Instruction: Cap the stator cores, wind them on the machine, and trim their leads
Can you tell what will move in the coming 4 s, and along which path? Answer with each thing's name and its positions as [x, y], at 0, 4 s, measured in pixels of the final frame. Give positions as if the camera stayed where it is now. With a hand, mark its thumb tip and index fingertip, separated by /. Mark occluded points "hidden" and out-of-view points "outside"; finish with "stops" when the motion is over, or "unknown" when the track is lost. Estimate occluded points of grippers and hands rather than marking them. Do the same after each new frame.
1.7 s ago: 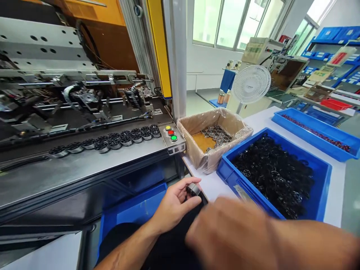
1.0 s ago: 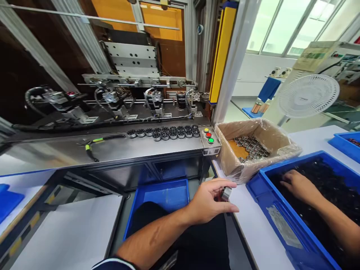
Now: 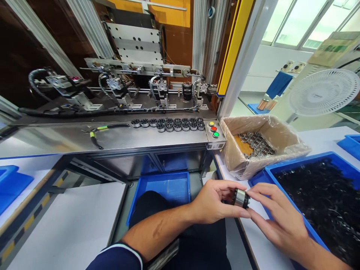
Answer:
steel stator core: [240, 198] [152, 128]
left hand: [251, 223]/[249, 193] [242, 207]/[241, 177]
right hand: [249, 207]/[247, 195] [264, 189]/[262, 185]

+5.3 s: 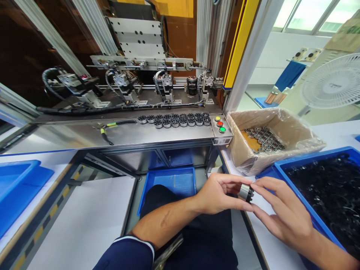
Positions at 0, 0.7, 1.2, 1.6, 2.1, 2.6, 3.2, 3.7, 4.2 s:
steel stator core: [244, 192] [241, 182] [245, 189] [249, 185] [250, 195] stops
black plastic end cap: [250, 195] [242, 189] [238, 189] [242, 185] [244, 193] [243, 194] [243, 194] [243, 194] hidden
black plastic end cap: hidden hidden hidden [277, 183] [258, 198] [257, 199] stops
left hand: [254, 218]/[254, 185] [245, 187]/[250, 176] [254, 204]/[256, 180] [258, 203]/[259, 175] [262, 218]/[260, 183] [261, 219]/[261, 185] [262, 220]/[262, 187] [261, 217]/[262, 185] [254, 209]/[264, 185]
right hand: [253, 202]/[251, 186] [308, 163]/[311, 162] [309, 172]/[311, 179] [288, 184]/[284, 177] [264, 204]/[259, 191] [259, 204]/[257, 191] [261, 204]/[257, 192] [259, 206]/[260, 189] [260, 196]/[257, 182]

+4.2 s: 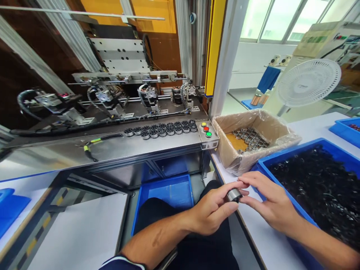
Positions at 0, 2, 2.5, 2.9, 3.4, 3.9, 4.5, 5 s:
steel stator core: [233, 195] [134, 138] stops
black and green wire cutters: [91, 145] [91, 145] [91, 145] [89, 151] [48, 127] outside [7, 93] [10, 94]
left hand: [237, 207]/[245, 182] [76, 163]/[75, 159] [71, 174]/[70, 168] unknown

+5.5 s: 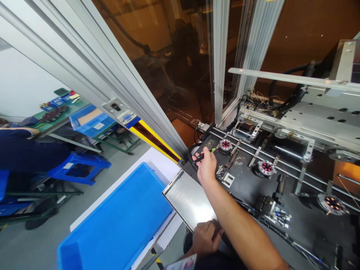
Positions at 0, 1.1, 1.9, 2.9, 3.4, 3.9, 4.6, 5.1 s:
black and green wire cutters: [209, 152] [258, 185] [285, 229] outside hidden outside outside [237, 256]
left hand: [218, 230]/[218, 232] [222, 229]/[217, 233] [222, 229]/[218, 233] [224, 230]/[217, 233] [224, 230]/[216, 233] [225, 231]/[217, 232] [223, 230]/[216, 233] [230, 241]/[230, 253]
right hand: [206, 146]/[203, 147] [250, 176]/[245, 179] [274, 233]/[262, 213] [345, 242]/[324, 227] outside outside outside [235, 264]/[232, 236]

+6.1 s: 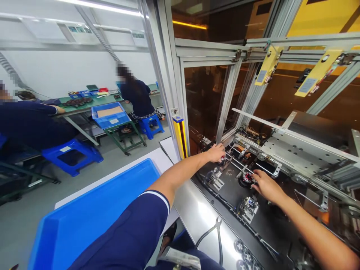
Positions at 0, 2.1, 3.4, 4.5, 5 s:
copper-wound stator: [223, 158] [193, 197] hidden [192, 196] [192, 196]
copper-wound stator: [248, 178] [198, 211] hidden hidden hidden
copper-wound stator: [289, 208] [289, 208] [290, 208] [311, 226] [306, 225]
left hand: [224, 160]/[225, 155] [196, 202]/[195, 198] [286, 213]/[288, 208] [303, 235]/[306, 223] [300, 234]/[304, 221]
right hand: [249, 182]/[249, 176] [194, 217]/[196, 212] [342, 257]/[345, 251] [345, 259]/[347, 257] [346, 259]/[348, 259]

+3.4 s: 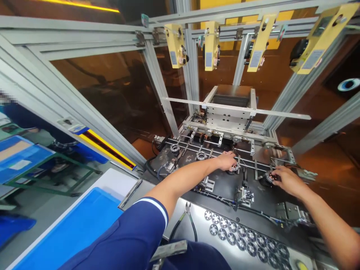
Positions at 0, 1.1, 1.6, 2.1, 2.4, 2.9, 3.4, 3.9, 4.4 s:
copper-wound stator: [234, 164] [213, 178] [209, 179] [203, 179] [201, 182] [186, 201] [142, 222] [144, 219] [144, 219]
copper-wound stator: [273, 177] [275, 177] [276, 176] [274, 175] [255, 176] [231, 208] [169, 230] [163, 225] [163, 225]
left hand: [232, 170]/[234, 165] [214, 187]/[203, 179] [211, 188]/[199, 179] [206, 188]/[194, 178] [204, 192]/[190, 182] [192, 210]/[173, 204] [148, 223]/[141, 219] [133, 202]/[131, 197] [148, 232]/[150, 230]
right hand: [271, 179]/[271, 174] [272, 179]/[273, 177] [273, 179]/[273, 178] [270, 160]/[276, 166] [250, 186]/[250, 180] [228, 217]/[236, 215] [162, 235]/[166, 227] [169, 237]/[169, 224] [160, 239]/[155, 234]

